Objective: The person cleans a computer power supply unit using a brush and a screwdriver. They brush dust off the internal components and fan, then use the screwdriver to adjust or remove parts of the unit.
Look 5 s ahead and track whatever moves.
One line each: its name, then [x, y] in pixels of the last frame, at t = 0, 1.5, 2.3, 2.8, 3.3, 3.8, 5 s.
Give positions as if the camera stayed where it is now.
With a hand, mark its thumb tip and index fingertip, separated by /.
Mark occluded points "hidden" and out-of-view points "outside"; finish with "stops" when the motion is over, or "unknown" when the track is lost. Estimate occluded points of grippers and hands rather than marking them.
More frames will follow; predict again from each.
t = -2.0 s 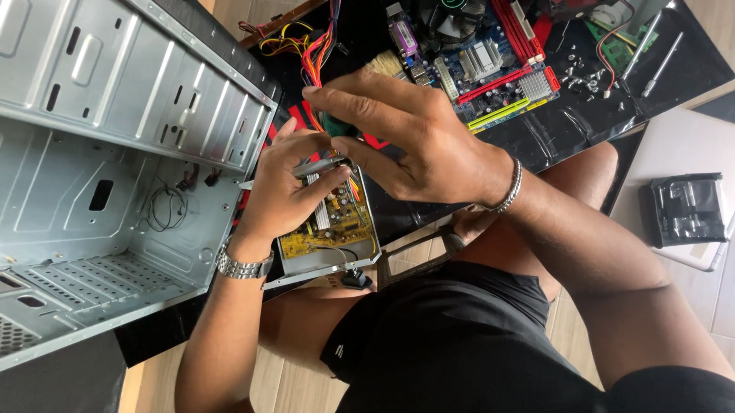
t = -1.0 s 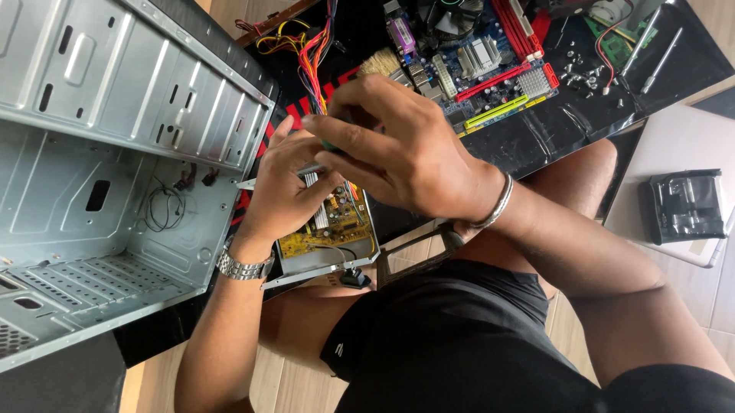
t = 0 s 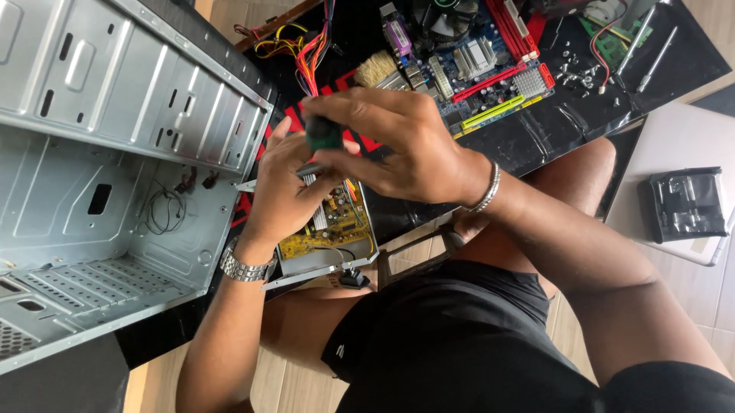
green-handled screwdriver: [324, 137] [409, 122] [393, 162] [389, 169] stops
left hand: [349, 169]/[338, 165] [366, 185]/[362, 156] [311, 272]/[337, 250] [412, 283]/[426, 297] [450, 252]/[469, 285] [470, 248]/[481, 276] [285, 286]/[273, 255]
right hand: [318, 169]/[306, 108] [401, 125]/[403, 72] [398, 199]/[415, 197] [439, 276]/[415, 250] [497, 227]/[551, 195] [582, 81]/[591, 76] [589, 94]/[588, 86]

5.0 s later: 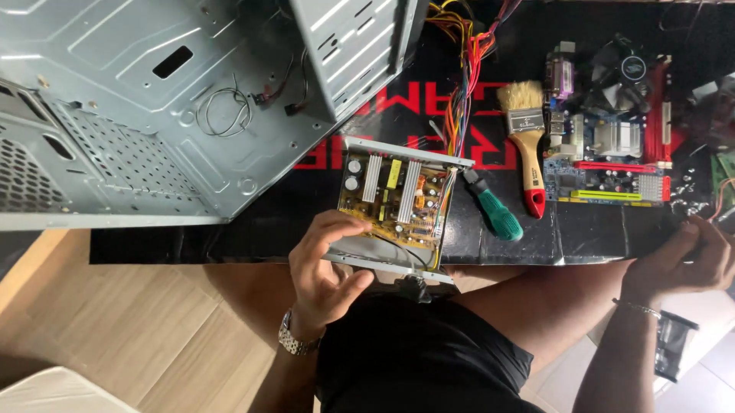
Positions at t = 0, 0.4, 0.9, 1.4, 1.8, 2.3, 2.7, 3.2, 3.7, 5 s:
open power supply unit with coloured wires: [396, 206] [390, 216] [396, 222] [401, 226] [415, 228] [444, 229] [435, 232] [434, 236] [439, 240] [401, 234]
left hand: [371, 273]/[361, 230] [391, 284]/[362, 282] [363, 234]/[362, 229] [439, 183]/[446, 161] [441, 175]/[446, 162] [437, 162]/[429, 152] [435, 166]/[415, 161] [462, 180]/[460, 170] [456, 201]/[460, 182] [368, 292]/[372, 298]
right hand: [697, 227]/[697, 218] [563, 302]/[575, 273] [470, 282]/[462, 262] [444, 301]/[446, 282] [462, 308]/[467, 282] [453, 331]/[471, 299] [445, 335]/[461, 306] [478, 303]/[478, 286] [501, 291]/[498, 282] [457, 200]/[456, 199]

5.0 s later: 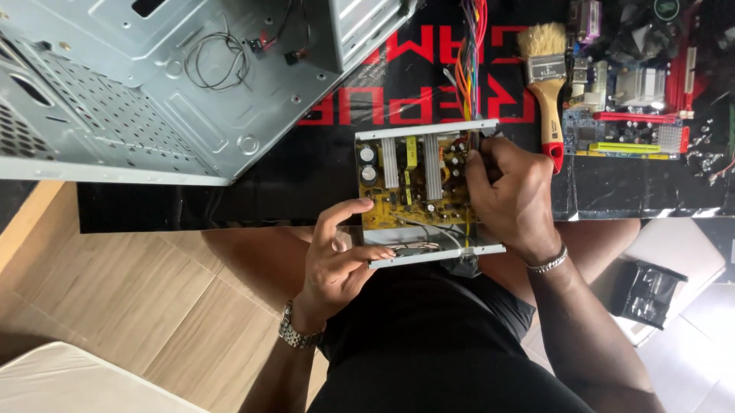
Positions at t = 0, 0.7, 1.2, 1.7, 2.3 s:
open power supply unit with coloured wires: [418, 190] [425, 188] [440, 180] [464, 187] [465, 194]
left hand: [385, 252]/[390, 258] [352, 190]/[344, 156] [362, 169]/[355, 166] [424, 249]/[414, 194] [416, 207]/[454, 172]
right hand: [477, 153]/[475, 153] [488, 268]/[502, 233] [522, 209]/[520, 191] [515, 258]/[541, 207] [473, 273]/[482, 257]

